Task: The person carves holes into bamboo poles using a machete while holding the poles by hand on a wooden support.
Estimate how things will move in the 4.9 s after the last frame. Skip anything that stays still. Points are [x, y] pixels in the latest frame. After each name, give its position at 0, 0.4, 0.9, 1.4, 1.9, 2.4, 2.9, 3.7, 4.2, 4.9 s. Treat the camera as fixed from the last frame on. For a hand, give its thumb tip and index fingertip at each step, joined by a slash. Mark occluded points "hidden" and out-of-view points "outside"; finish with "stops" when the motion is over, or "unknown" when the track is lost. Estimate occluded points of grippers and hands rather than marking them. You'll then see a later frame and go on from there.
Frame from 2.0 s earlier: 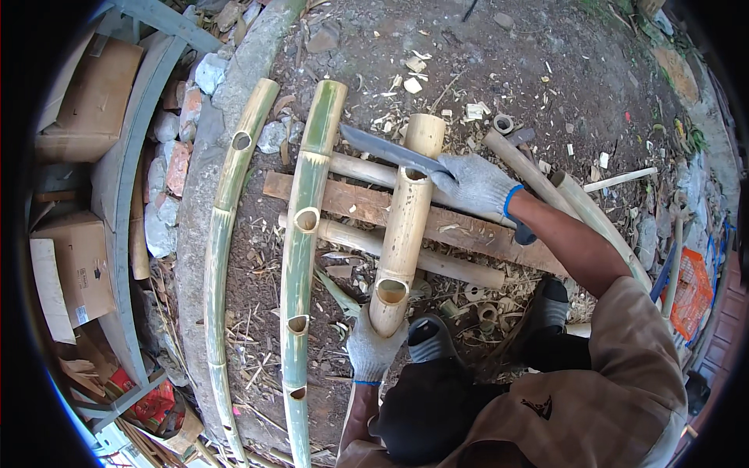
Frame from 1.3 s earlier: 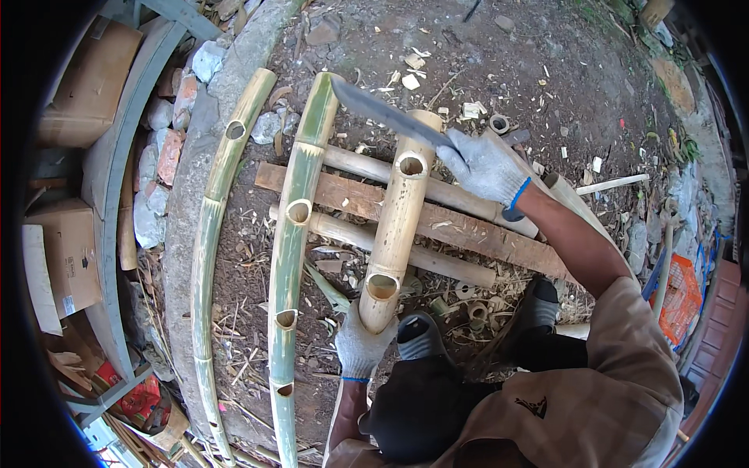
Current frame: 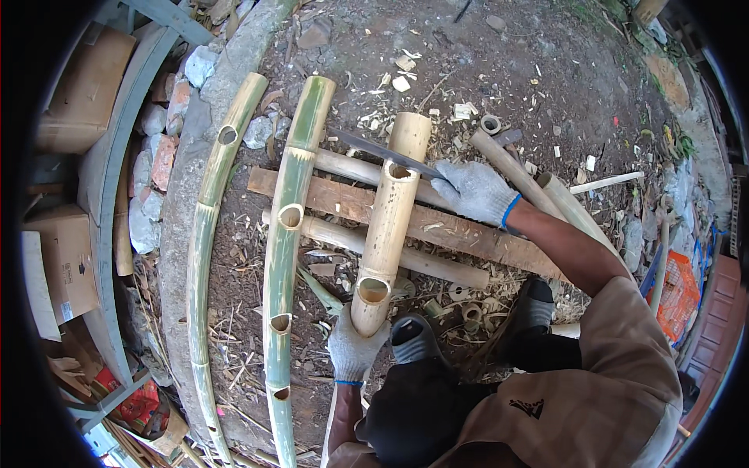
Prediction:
machete with dark handle: [412, 164] [411, 181] [407, 187] [411, 182] [413, 181] [412, 183] [432, 132] [423, 162] [415, 137] [399, 195]
right hand: [435, 182]/[442, 176] [441, 198]/[442, 187] [434, 197]/[435, 185] [434, 194]/[439, 186] [441, 199]/[443, 188] [446, 194]/[447, 184] [439, 158]/[448, 161] [435, 167]/[444, 168] [432, 164]/[437, 162] [443, 191]/[442, 181]

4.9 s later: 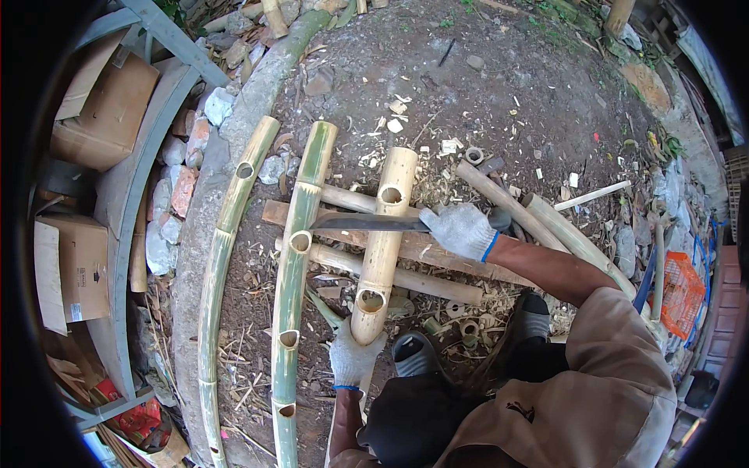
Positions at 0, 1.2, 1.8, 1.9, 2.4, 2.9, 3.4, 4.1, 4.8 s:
machete with dark handle: [398, 223] [526, 191] stops
thick pale bamboo pole with holes: [374, 281] [393, 275] [393, 275] [393, 275] [393, 275] [363, 278] [374, 277] [397, 300] [395, 299]
left hand: [385, 330]/[360, 318] [451, 276]/[452, 250] [643, 317]/[645, 312] [642, 323]/[643, 319] [337, 378]/[313, 365] [365, 378]/[320, 366] [383, 317]/[351, 285] [399, 333]/[392, 318] [391, 322]/[379, 316]
right hand: [437, 218]/[436, 210] [511, 245]/[510, 229] [469, 299]/[461, 288] [473, 298]/[466, 288] [482, 285]/[474, 275] [475, 294]/[469, 283] [479, 296]/[473, 287] [487, 290]/[483, 278] [479, 297]/[476, 286]

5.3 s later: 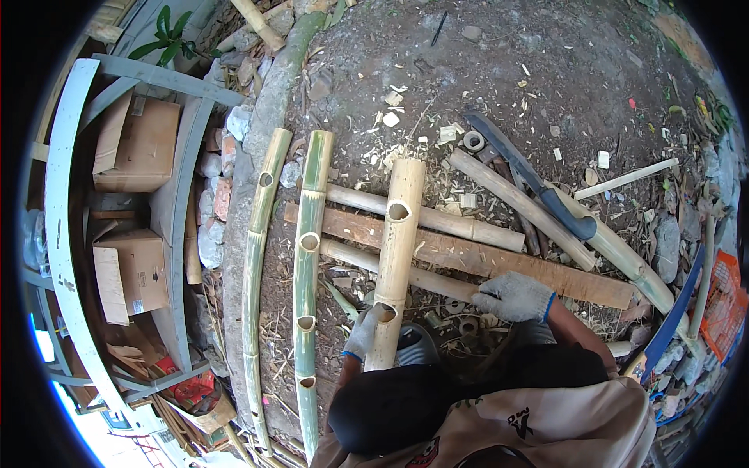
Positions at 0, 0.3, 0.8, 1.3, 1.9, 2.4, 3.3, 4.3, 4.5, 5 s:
left hand: [374, 304]/[378, 303] [373, 304]/[382, 305] [374, 306]/[363, 300] [396, 316]/[362, 301] stops

